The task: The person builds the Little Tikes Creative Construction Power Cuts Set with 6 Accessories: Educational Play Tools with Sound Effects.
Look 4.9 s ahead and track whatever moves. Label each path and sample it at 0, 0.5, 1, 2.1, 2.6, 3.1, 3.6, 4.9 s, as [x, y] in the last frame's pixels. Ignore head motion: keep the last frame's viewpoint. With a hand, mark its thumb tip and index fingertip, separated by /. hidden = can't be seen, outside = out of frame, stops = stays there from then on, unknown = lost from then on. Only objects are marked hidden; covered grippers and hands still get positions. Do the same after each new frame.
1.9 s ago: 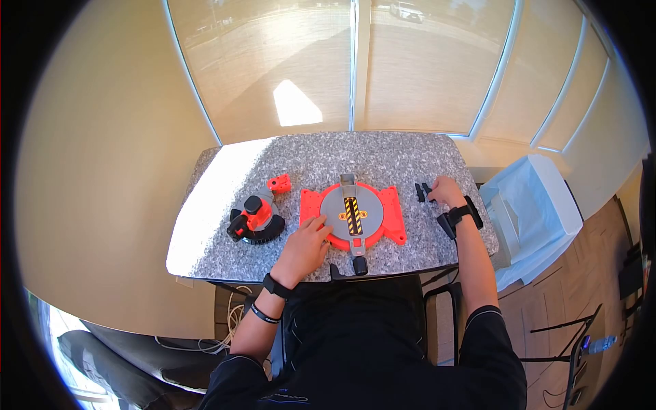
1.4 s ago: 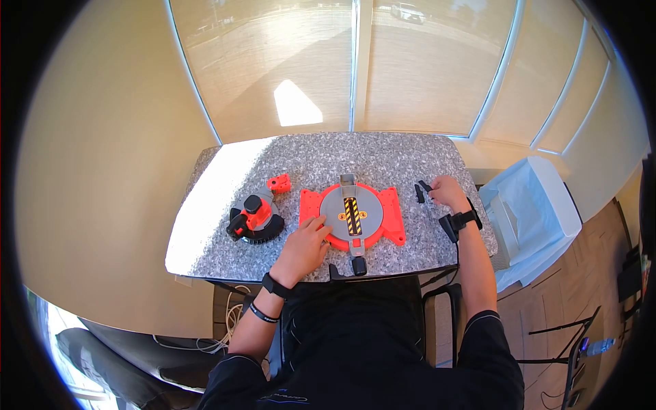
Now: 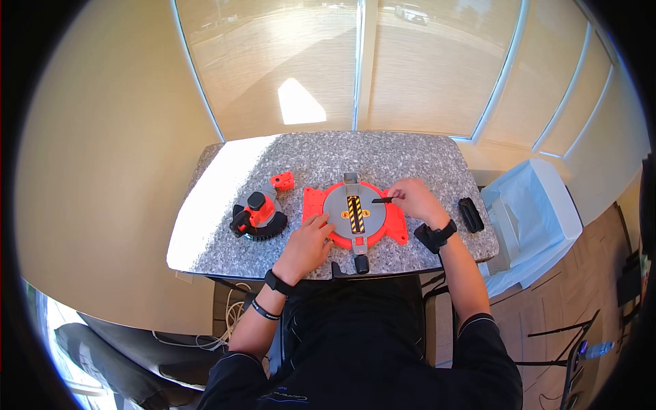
small black plastic fence piece: [422, 194] [422, 194] [422, 194] [422, 194] [422, 194] [421, 193] [422, 192] [391, 199]
right hand: [394, 197]/[391, 194] [393, 198]/[390, 195] [394, 199]/[390, 197] [397, 203]/[392, 196] [420, 190]/[418, 181] [419, 193]/[426, 183] [420, 194]/[426, 187] [391, 201]/[390, 192]

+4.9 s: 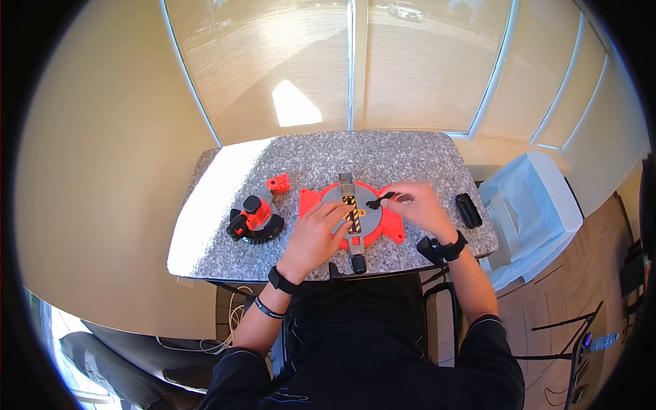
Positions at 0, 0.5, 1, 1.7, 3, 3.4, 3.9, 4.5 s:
small black plastic fence piece: [385, 198] [362, 214] [330, 201] [320, 201] stops
left hand: [347, 223]/[348, 207] [351, 222]/[352, 213] [319, 203]/[322, 196] [309, 199]/[315, 194] [311, 201]/[316, 197] [311, 201]/[316, 197] [312, 204]/[316, 200] [306, 208]/[307, 192]
right hand: [386, 200]/[385, 191] [363, 218]/[362, 208] [379, 226]/[379, 215] [385, 233]/[383, 222] stops

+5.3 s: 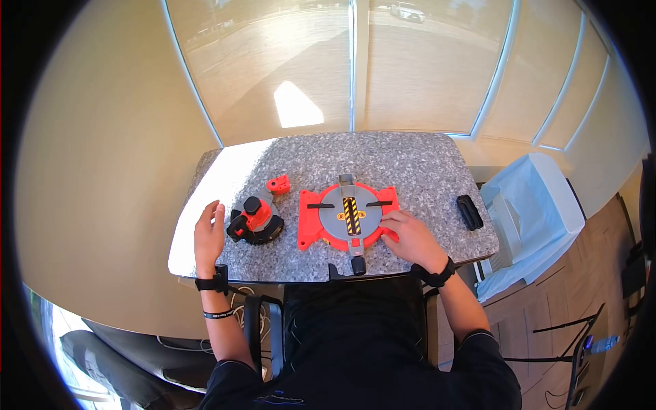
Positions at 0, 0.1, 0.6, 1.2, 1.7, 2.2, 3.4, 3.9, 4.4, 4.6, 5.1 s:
red, gray and black toy miter saw head: [257, 217] [257, 217] [257, 217] [260, 216] [256, 203] [277, 200] [330, 213] [340, 200] [354, 159] [354, 154] [354, 153]
left hand: [223, 204]/[217, 199] [216, 206]/[213, 202] [233, 213]/[231, 211] [240, 215]/[237, 209] [232, 204]/[226, 191] [253, 196]/[243, 173] [312, 197]/[304, 171] [320, 184]/[312, 160] [307, 195]/[305, 181] [325, 221]/[326, 202] [336, 242]/[338, 227]
right hand: [385, 235]/[381, 224] [385, 234]/[381, 224] [385, 234]/[382, 224] [385, 235]/[382, 225] [384, 234]/[382, 219] [375, 208]/[372, 189] [355, 196]/[348, 169] [349, 194]/[349, 173] [347, 174]/[346, 158] [345, 170]/[343, 156] [346, 172]/[344, 163]

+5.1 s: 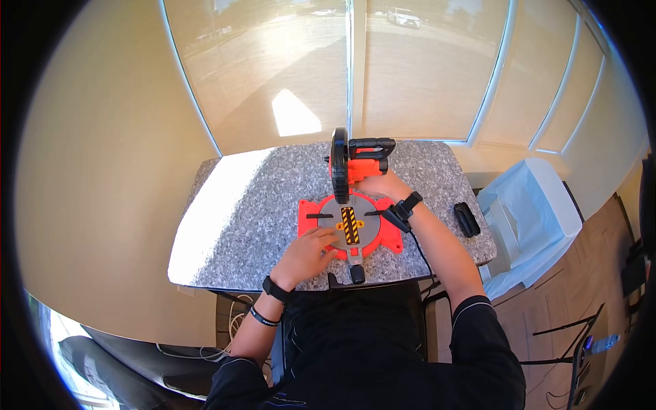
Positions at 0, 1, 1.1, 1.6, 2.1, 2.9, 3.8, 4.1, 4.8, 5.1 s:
red, gray and black toy miter saw head: [352, 164] [356, 164] [356, 164] [356, 171] [358, 175] [358, 177] [358, 177] [357, 184] stops
right hand: [344, 183]/[342, 174] [347, 182]/[348, 176] [347, 182]/[348, 177] [349, 186]/[352, 184] [347, 189]/[347, 185] [347, 186]/[344, 179] [346, 184]/[343, 176] [345, 186]/[342, 178] [347, 193]/[343, 181] [361, 202]/[354, 184]

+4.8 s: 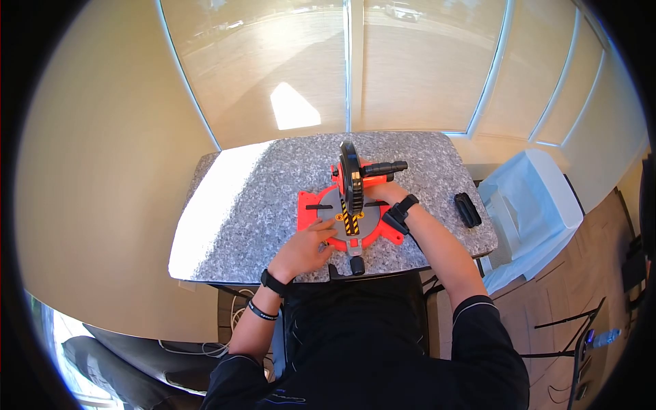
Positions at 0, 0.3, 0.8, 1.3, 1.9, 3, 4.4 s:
red, gray and black toy miter saw head: [359, 177] [359, 177] [359, 177] [359, 178] [359, 196] [360, 208] [359, 185]
left hand: [330, 246]/[336, 230] [328, 241]/[332, 227] [317, 235]/[320, 221] [309, 236]/[316, 224] [306, 234]/[316, 224] [309, 236]/[315, 223] [312, 235]/[315, 224]
right hand: [347, 183]/[343, 171] [361, 193]/[354, 175] [404, 185]/[403, 150] [390, 181]/[385, 162] [389, 210]/[389, 198] [385, 238]/[385, 231] [390, 193]/[387, 174]

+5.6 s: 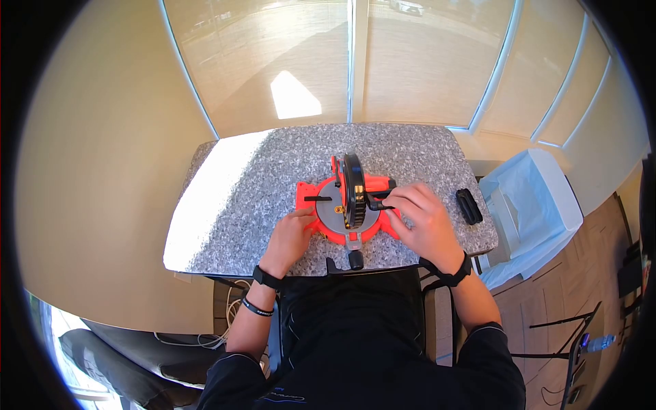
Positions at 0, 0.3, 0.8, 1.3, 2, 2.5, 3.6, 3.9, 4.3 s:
red, gray and black toy miter saw head: [361, 191] [361, 196] [361, 200] [361, 199] [360, 187] [361, 178] stops
right hand: [392, 209]/[391, 201] [390, 223]/[389, 215] [389, 231]/[389, 225] [389, 230]/[388, 223] [394, 213]/[391, 198] [397, 203]/[392, 182] [443, 189]/[445, 170] [458, 196]/[463, 185] [467, 215]/[476, 208]

